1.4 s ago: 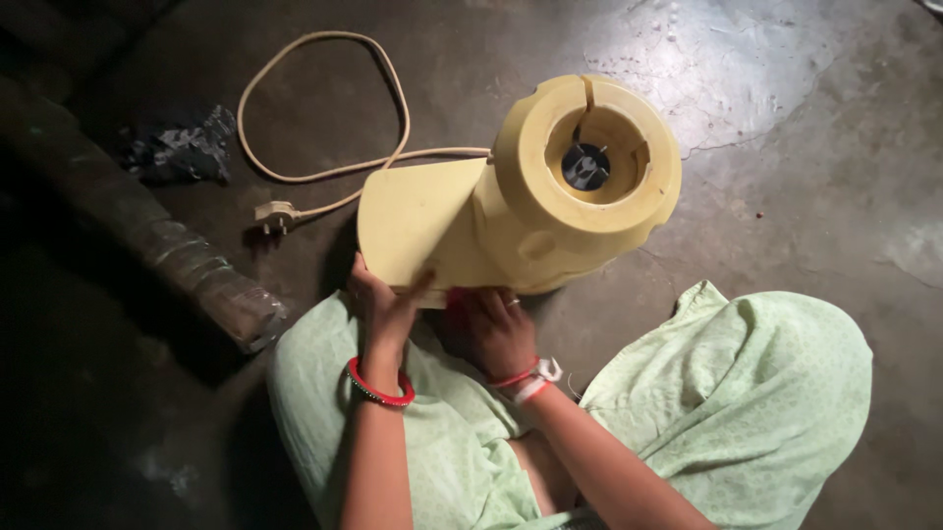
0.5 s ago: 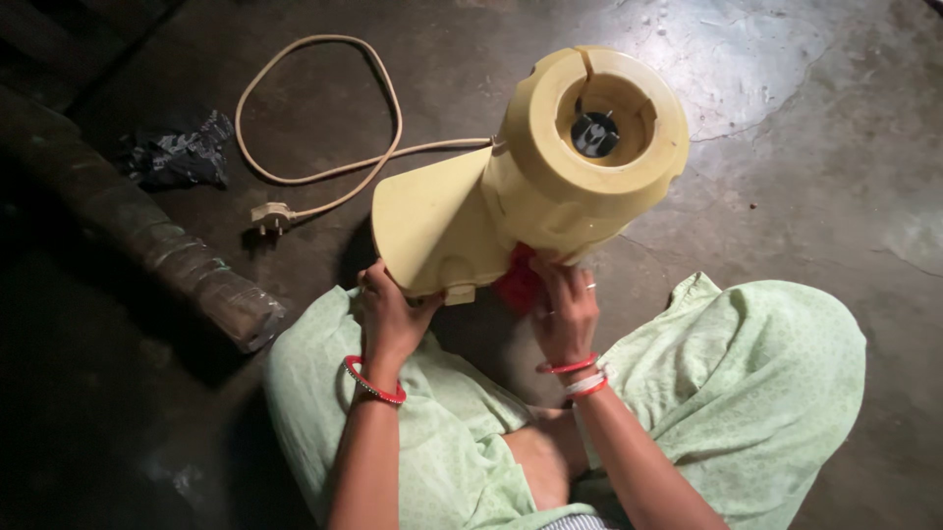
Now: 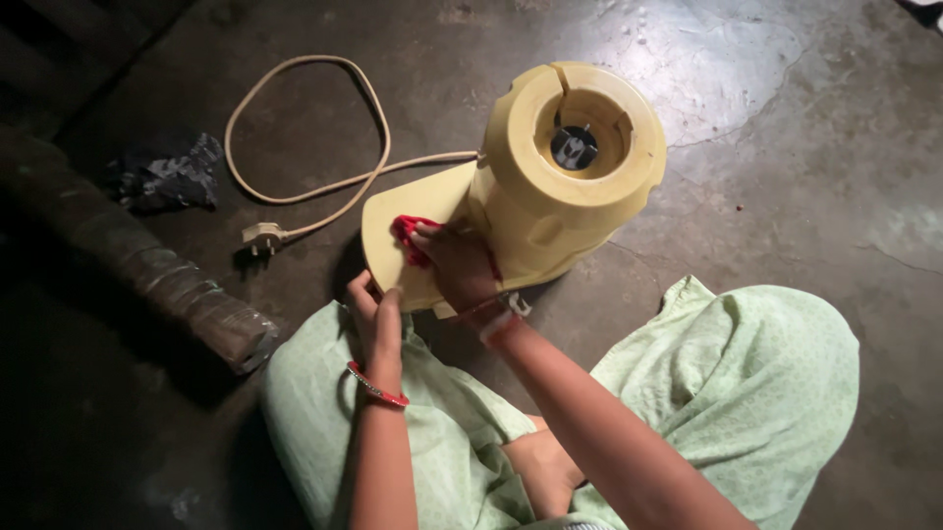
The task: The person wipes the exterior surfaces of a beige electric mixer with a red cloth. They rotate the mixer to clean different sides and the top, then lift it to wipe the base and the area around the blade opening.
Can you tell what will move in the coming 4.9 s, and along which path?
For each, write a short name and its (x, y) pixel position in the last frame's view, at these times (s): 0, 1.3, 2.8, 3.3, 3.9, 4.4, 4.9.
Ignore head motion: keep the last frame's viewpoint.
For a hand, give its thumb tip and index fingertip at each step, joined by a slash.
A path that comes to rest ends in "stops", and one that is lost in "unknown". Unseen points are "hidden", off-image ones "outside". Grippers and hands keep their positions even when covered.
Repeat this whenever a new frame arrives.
beige electric mixer: (519, 206) (527, 199) (541, 211) (530, 204) stops
red cloth: (413, 237) (447, 275) (433, 210) (428, 251) (414, 192) (420, 201) (427, 228)
left hand: (396, 284)/(375, 267) (331, 285)/(334, 263) (449, 238)/(412, 205) (448, 294)/(426, 253) (452, 208)/(422, 170) (453, 219)/(432, 181) (458, 269)/(454, 225)
right hand: (424, 250)/(407, 231) (459, 302)/(437, 265) (455, 266)/(460, 222) (466, 276)/(460, 241) (492, 283)/(481, 242) (506, 284)/(488, 247) (509, 291)/(492, 248)

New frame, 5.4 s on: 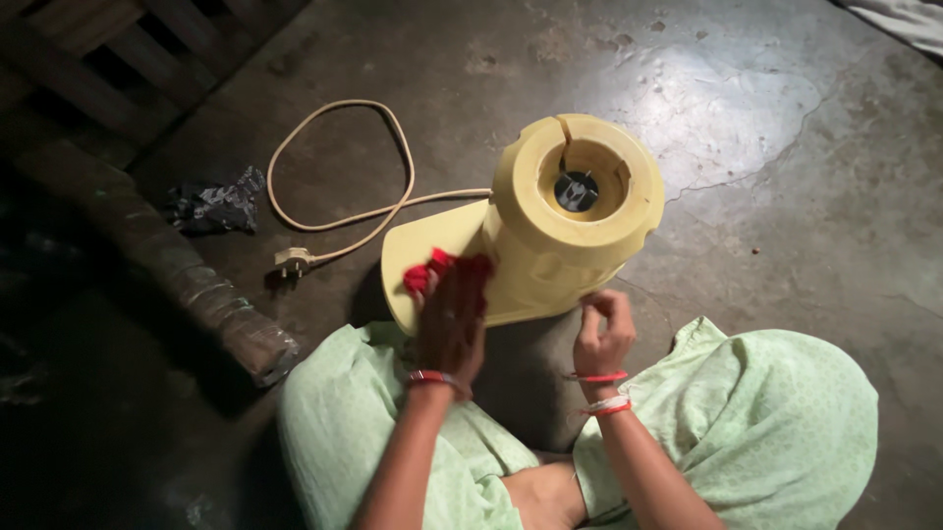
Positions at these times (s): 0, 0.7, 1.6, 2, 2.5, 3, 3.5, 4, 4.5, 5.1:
beige electric mixer: (523, 238) (520, 249) (526, 253) (524, 262) (522, 263) (521, 259) stops
red cloth: (442, 275) (449, 265) (379, 275) (480, 224) (424, 239) (400, 240) (385, 327) (428, 357) (536, 339) (455, 333)
left hand: (478, 317)/(477, 276) (483, 310)/(486, 265) (425, 282)/(371, 283) (475, 242)/(474, 213) (439, 244)/(421, 233) (426, 244)/(412, 232) (419, 309)/(393, 329) (450, 341)/(426, 356) (505, 349)/(538, 332) (366, 296)/(371, 282)
right hand: (593, 306)/(594, 298) (597, 304)/(606, 287) (594, 310)/(605, 293) (676, 260)/(663, 232) (615, 225)/(635, 170) (616, 220)/(636, 168) (627, 211)/(653, 161) (627, 208)/(658, 158) (536, 381)/(546, 347) (461, 376)/(436, 355)

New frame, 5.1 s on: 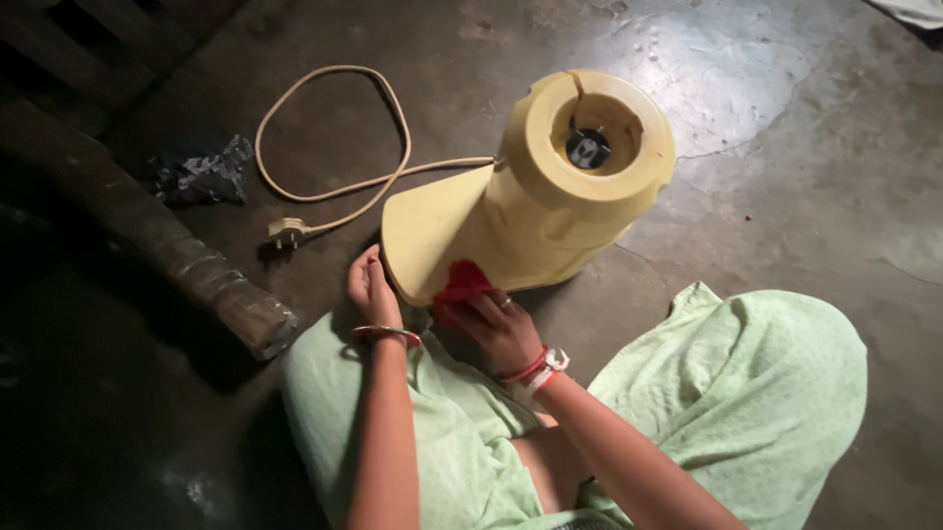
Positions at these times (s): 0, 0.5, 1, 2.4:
beige electric mixer: (528, 203) (524, 203) (532, 206) (567, 258)
red cloth: (464, 284) (530, 283) hidden hidden
left hand: (369, 253)/(373, 241) (391, 241)/(381, 245) (401, 235)/(380, 223) (416, 264)/(433, 277)
right hand: (471, 327)/(446, 306) (538, 300)/(538, 282) (650, 183)/(636, 174) (715, 157)/(658, 155)

